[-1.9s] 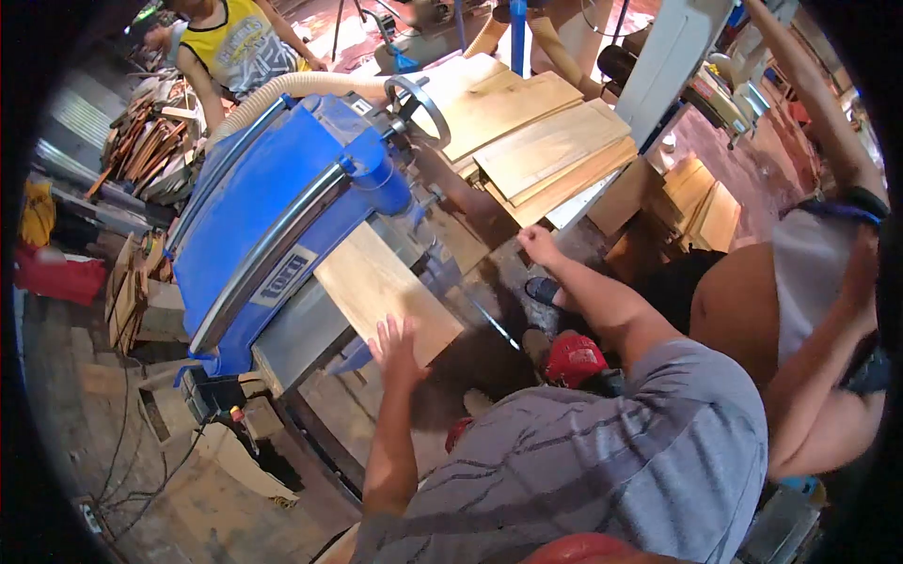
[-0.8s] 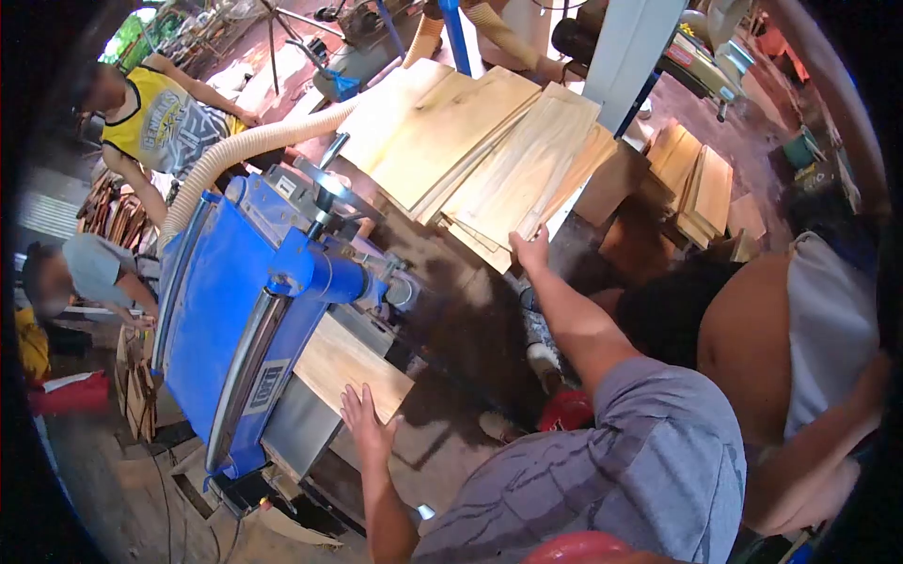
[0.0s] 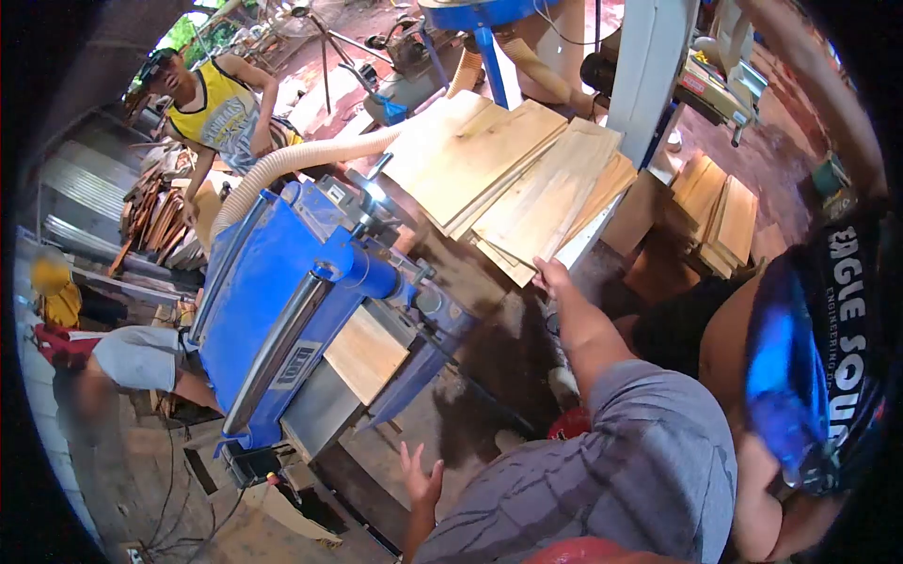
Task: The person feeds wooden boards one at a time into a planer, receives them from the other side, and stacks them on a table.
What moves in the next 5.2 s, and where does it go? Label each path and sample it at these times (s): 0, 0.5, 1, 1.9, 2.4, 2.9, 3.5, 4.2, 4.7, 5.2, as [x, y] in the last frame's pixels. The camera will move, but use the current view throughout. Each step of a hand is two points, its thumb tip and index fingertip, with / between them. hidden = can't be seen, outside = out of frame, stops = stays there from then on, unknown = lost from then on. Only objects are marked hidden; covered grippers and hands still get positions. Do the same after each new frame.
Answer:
pale wooden board: [549, 190] [556, 311] [435, 422] [420, 438] [411, 426] [400, 412] [392, 398] [391, 380] [384, 370] [378, 359]
left hand: [441, 463]/[422, 445] [457, 427]/[445, 406] [452, 455]/[455, 441] [507, 500]/[470, 478] [497, 489]/[462, 460] [477, 481]/[446, 451] [460, 464]/[430, 432] [444, 446]/[412, 411] [429, 437]/[400, 400] [416, 417]/[396, 391]
right hand: [534, 259]/[538, 266] [565, 389]/[558, 380] [539, 498]/[532, 481] [492, 444]/[490, 448] [477, 431]/[475, 437] [460, 419]/[458, 425] [472, 438]/[463, 411] [517, 420]/[498, 407] stops

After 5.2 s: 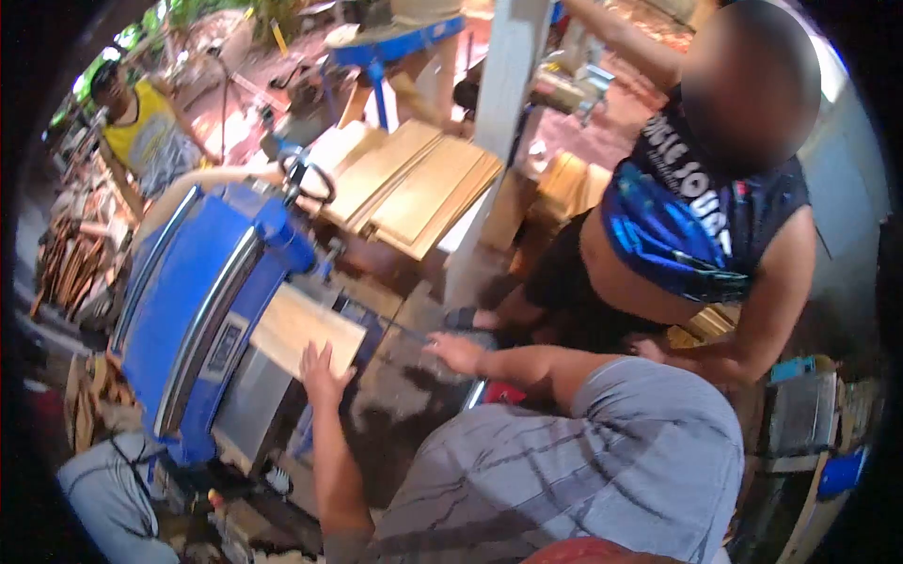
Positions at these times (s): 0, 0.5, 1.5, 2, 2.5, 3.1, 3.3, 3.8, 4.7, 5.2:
pale wooden board: [303, 333] [281, 330] [281, 330] [281, 330] [281, 330] hidden hidden hidden hidden hidden
wooden board with small knots: [429, 188] [429, 188] [441, 186] [444, 193] [277, 334] [286, 394] [320, 377] [362, 381] [321, 349] [317, 345]
left hand: [351, 371]/[327, 345] [411, 294]/[405, 291] [407, 288]/[405, 291] [386, 291]/[391, 287] [311, 341]/[333, 339] [319, 390]/[336, 391] [319, 417]/[339, 403] [374, 419]/[358, 422] [389, 394]/[351, 365] [372, 382]/[335, 354]
right hand: [445, 357]/[425, 350] [419, 282]/[420, 259] [440, 225]/[444, 231] [468, 275]/[459, 269] [444, 431]/[405, 400] [437, 453]/[396, 440] [433, 447]/[406, 431] [430, 397]/[428, 401] [362, 350]/[369, 351] [397, 361]/[399, 367]

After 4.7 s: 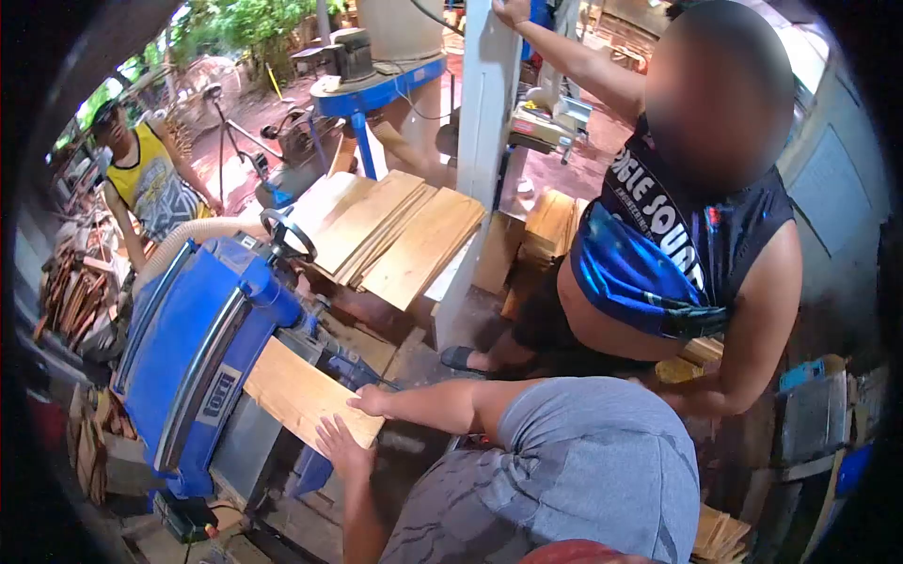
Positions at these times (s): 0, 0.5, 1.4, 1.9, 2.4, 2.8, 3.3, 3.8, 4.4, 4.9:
wooden board with small knots: [310, 399] [308, 396] [291, 403] [283, 395] [268, 375] [268, 375] [268, 375] [268, 375] hidden hidden
wooden board with dark streak: [425, 247] [425, 247] [421, 247] [423, 243] [418, 313] [325, 365] [292, 415] [347, 434] [338, 437] [321, 426]
left hand: [372, 444]/[334, 417] [356, 432]/[319, 406] [337, 412]/[308, 389] [321, 401]/[296, 380] [352, 364]/[353, 354] [327, 358]/[338, 354] [257, 431]/[282, 405] [331, 444]/[335, 432] [352, 451]/[351, 445] [334, 439]/[335, 435]
right hand: [346, 402]/[354, 403] [376, 414]/[379, 419] [400, 298]/[402, 313] [410, 296]/[412, 305] [459, 375]/[463, 387] [450, 485]/[426, 451] [417, 465]/[386, 464] [456, 491]/[423, 488] [426, 477]/[396, 477] [406, 458]/[374, 457]

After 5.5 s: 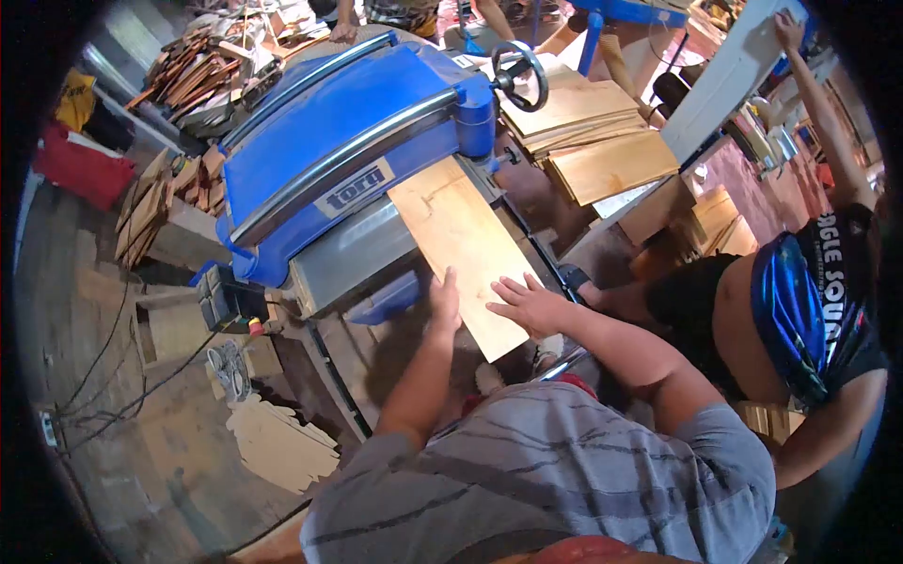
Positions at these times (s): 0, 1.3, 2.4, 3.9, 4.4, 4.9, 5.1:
wooden board with dark streak: [463, 254] [453, 211] [453, 211] [453, 211] [453, 211] hidden hidden
wooden board with brown patch: [614, 166] [614, 166] [661, 168] [499, 322] [487, 312] [475, 290] [473, 286]
left hand: [451, 270]/[454, 265] [583, 241]/[581, 230] [559, 227]/[558, 220] [466, 306]/[470, 302] [491, 336]/[490, 331] [477, 320]/[478, 314] [474, 311]/[476, 306]
right hand: [535, 332]/[490, 305] [580, 221]/[584, 219] [638, 263]/[635, 255] [566, 392]/[566, 387] [570, 406]/[564, 365] [534, 368]/[515, 348] [531, 359]/[513, 339]

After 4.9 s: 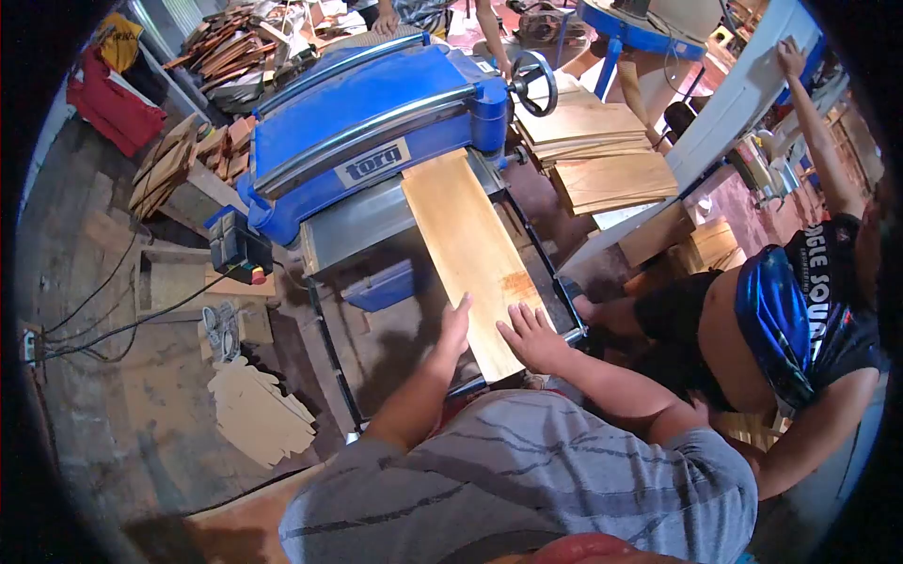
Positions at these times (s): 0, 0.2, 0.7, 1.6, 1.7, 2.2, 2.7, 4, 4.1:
wooden board with brown patch: [470, 261] [469, 257] [467, 243] [459, 228] [459, 225] [461, 216] [469, 180] stops
wooden board with curved grain: [615, 179] [615, 179] [615, 179] [615, 179] [615, 179] [615, 179] [615, 179] [649, 177] [648, 179]
left hand: [469, 295]/[470, 292] [467, 286]/[469, 284] [460, 270]/[462, 267] [447, 239]/[453, 238] [448, 238]/[453, 237] [472, 298]/[477, 312] [581, 291]/[575, 291] [568, 239]/[568, 241] [556, 240]/[558, 245]
right hand: [519, 345]/[502, 323] [516, 335]/[501, 313] [509, 316]/[494, 294] [510, 298]/[480, 262] [507, 292]/[478, 257] [492, 265]/[471, 243] [524, 217]/[520, 201] [629, 238]/[620, 236] [627, 258]/[620, 257]

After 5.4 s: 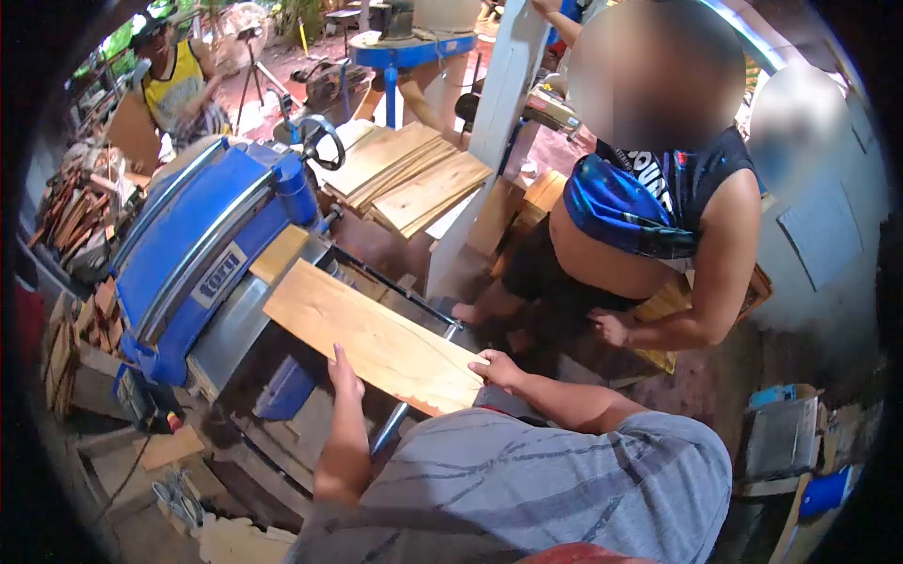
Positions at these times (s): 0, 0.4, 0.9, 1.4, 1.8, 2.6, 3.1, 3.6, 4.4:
wooden board with curved grain: [374, 343] [354, 332] [344, 318] [329, 314] [320, 310] [309, 296] [302, 296] [298, 286] [303, 256]
left hand: [337, 344]/[339, 338] [362, 355]/[359, 350] [341, 342]/[339, 337] [329, 332]/[328, 331] [319, 321]/[319, 321] [315, 321]/[317, 317] [332, 330]/[335, 329] [329, 327]/[334, 327] [326, 294]/[313, 282]
right hand: [469, 364]/[472, 365] [448, 359]/[452, 361] [436, 386]/[423, 347] [400, 359]/[376, 352] [387, 347]/[360, 335] [361, 334]/[338, 322] [356, 321]/[331, 311] [347, 311]/[319, 299] [395, 229]/[400, 215]

